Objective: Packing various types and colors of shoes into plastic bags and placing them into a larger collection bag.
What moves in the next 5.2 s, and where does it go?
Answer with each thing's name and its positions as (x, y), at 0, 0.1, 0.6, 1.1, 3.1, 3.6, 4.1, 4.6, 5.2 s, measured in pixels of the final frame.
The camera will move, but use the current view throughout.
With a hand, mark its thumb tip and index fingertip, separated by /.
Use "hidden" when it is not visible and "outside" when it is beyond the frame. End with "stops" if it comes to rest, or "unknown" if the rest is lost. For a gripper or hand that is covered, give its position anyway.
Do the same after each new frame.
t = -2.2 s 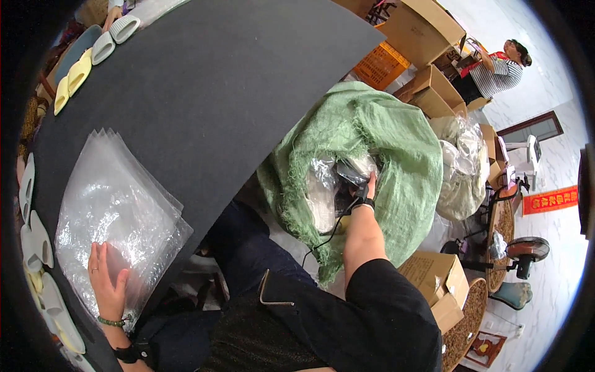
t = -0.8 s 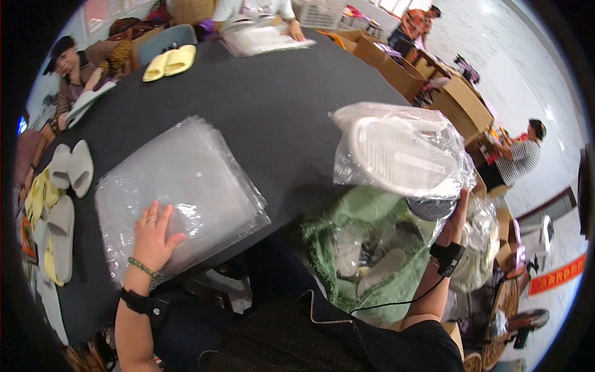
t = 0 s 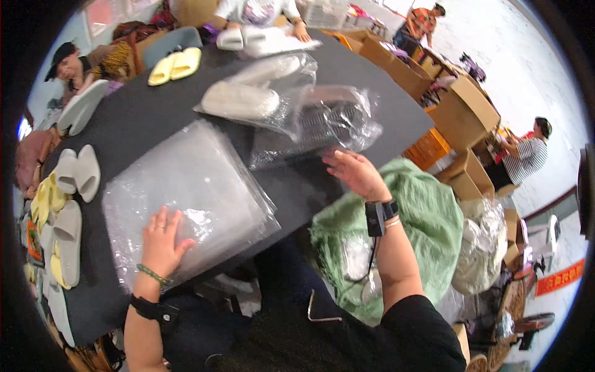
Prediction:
white slippers in clear plastic bag: (357, 258) (357, 258) (348, 259) (366, 262) hidden hidden hidden hidden (287, 68)
white slippers in clear plastic bag: hidden hidden hidden hidden (379, 295) (391, 293) (373, 308) (369, 262) (354, 261)
pair of black slippers: hidden hidden hidden hidden (367, 256) (367, 256) (367, 256) (378, 254) (390, 252)
clear plastic bag: hidden hidden hidden hidden (365, 253) (365, 253) (365, 253) (376, 253) (390, 253)
left hand: (191, 245)/(177, 214) (185, 244)/(172, 214) (179, 240)/(169, 210) (178, 240)/(168, 211) (176, 237)/(169, 209) (173, 237)/(166, 209) (177, 235)/(173, 209) unknown
right hand: (340, 152)/(330, 149) (361, 170)/(349, 169) (358, 257)/(370, 259) (351, 256)/(352, 256) (386, 274)/(389, 274) (405, 278)/(408, 272) (385, 294)/(386, 291) (380, 262)/(381, 263) (389, 248)/(382, 251)

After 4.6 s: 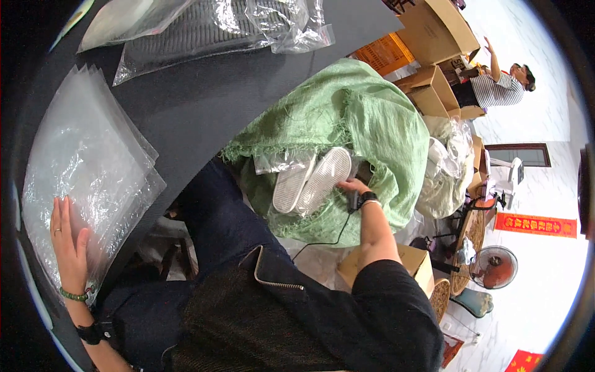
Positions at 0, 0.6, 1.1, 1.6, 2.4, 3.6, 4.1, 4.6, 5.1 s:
white slippers in clear plastic bag: (311, 181) (293, 183) (292, 178) (356, 167) outside outside stops
pair of black slippers: (321, 174) (336, 171) (287, 213) (377, 131) outside (59, 162) (52, 196) (50, 204) (55, 196)
clear plastic bag: (319, 172) (335, 171) (287, 213) (376, 130) outside (66, 158) (64, 194) (67, 207) (70, 203)
right hand: (325, 181)/(326, 182) (333, 166)/(326, 168) (323, 167)/(330, 169) (392, 152)/(409, 144) outside unknown

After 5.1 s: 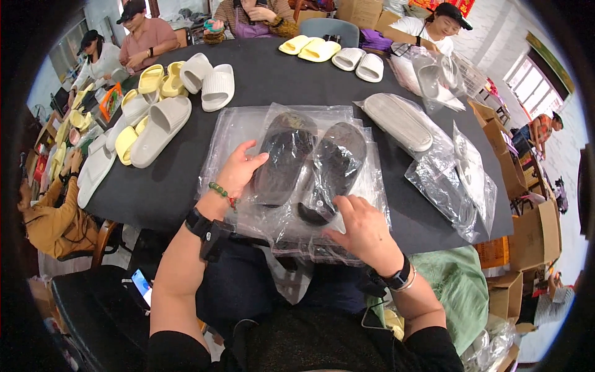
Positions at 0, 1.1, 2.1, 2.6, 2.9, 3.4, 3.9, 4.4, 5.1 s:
pair of black slippers: (309, 166) (304, 158) (303, 160) (291, 158) (284, 160) (292, 169) (298, 171) (313, 157) (324, 166)
clear plastic bag: (307, 181) (293, 171) (294, 163) (288, 158) (293, 160) (299, 167) (292, 168) (311, 151) (316, 168)
left hand: (267, 155)/(257, 143) (263, 122)/(264, 110) (242, 155)/(239, 165) (228, 97)/(238, 96) (219, 106)/(228, 106) (226, 105)/(237, 102) (221, 127)/(228, 124) (244, 98)/(249, 86) (249, 188)/(254, 185)
right hand: (335, 224)/(343, 204) (362, 216)/(359, 207) (368, 183)/(374, 169) (349, 200)/(353, 182) (362, 176)/(374, 166) (368, 195)/(378, 174) (360, 183)/(369, 174) (372, 170)/(377, 156) (382, 178)/(380, 147)

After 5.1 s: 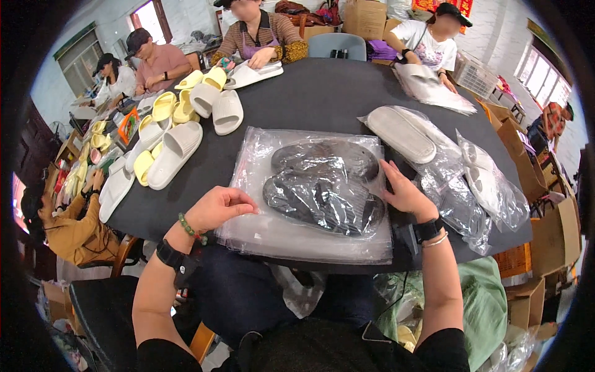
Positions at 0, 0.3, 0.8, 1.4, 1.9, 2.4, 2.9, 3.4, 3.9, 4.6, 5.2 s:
pair of black slippers: (324, 186) (320, 188) (320, 188) (320, 188) (315, 190) (294, 186) (182, 165) (309, 181) (264, 183) (328, 180) (264, 186)
clear plastic bag: (316, 188) (311, 190) (308, 188) (314, 187) (311, 189) (313, 195) (304, 196) stops
left hand: (250, 210)/(256, 206) (238, 185)/(251, 181) (258, 174)/(270, 153) (280, 195)/(299, 166) (307, 192)/(314, 170) (275, 186)/(275, 174) (177, 166)/(170, 159) (315, 169)/(291, 168) (269, 167)/(252, 171) (336, 163)/(315, 163) (269, 171)/(251, 173)
right hand: (386, 193)/(382, 162) (389, 193)/(380, 167) (369, 192)/(377, 169) (375, 198)/(371, 171) (368, 208)/(371, 175) (366, 210)/(368, 176) (372, 209)/(374, 171) (341, 237)/(362, 204) stops

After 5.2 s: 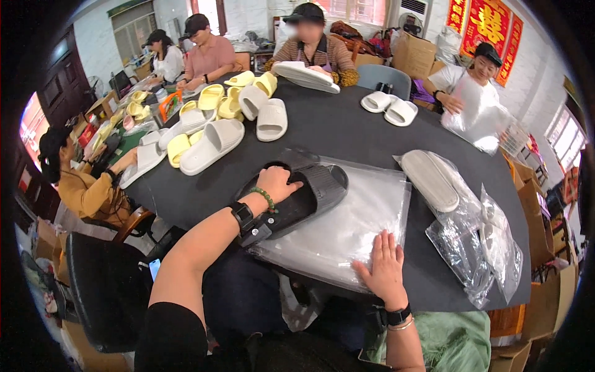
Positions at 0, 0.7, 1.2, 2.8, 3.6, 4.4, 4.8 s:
white slippers in clear plastic bag: (437, 181) (437, 181) (437, 181) (410, 103) (340, 206) (336, 206) (336, 212)
pair of black slippers: (293, 198) (292, 186) (315, 114) stops
left hand: (301, 185)/(283, 183) (297, 174)/(290, 168) (320, 135)/(322, 112) (326, 204)/(329, 185) (266, 158)/(261, 150) (274, 166)/(270, 149) (280, 159)/(278, 138)

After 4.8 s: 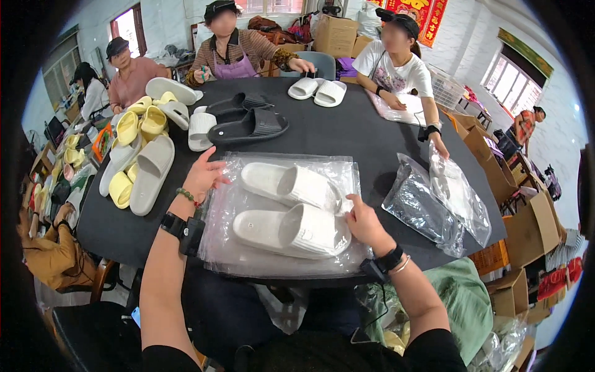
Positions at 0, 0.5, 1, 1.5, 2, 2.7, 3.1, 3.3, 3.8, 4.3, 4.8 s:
white slippers in clear plastic bag: (290, 209) (294, 207) (289, 209) (288, 209) (289, 209) (293, 205) (286, 207) (278, 212) (283, 220) (298, 216) (305, 216)
left hand: (220, 171)/(213, 150) (215, 166)/(204, 144) (207, 161)/(206, 159) (234, 186)/(243, 165) (228, 184)/(224, 171) (251, 167)/(251, 152) (247, 183)/(245, 175) (249, 208)/(246, 191) (269, 209)/(279, 188) (296, 213)/(303, 191) (302, 208)/(294, 198)
right hand: (350, 214)/(349, 196) (345, 270)/(343, 215) (347, 235)/(344, 179) (351, 244)/(343, 185) (352, 243)/(344, 183) (361, 237)/(351, 181) (362, 239)/(352, 182) (362, 240)/(349, 181) (364, 223)/(346, 184) (351, 236)/(329, 185) (369, 237)/(354, 180)

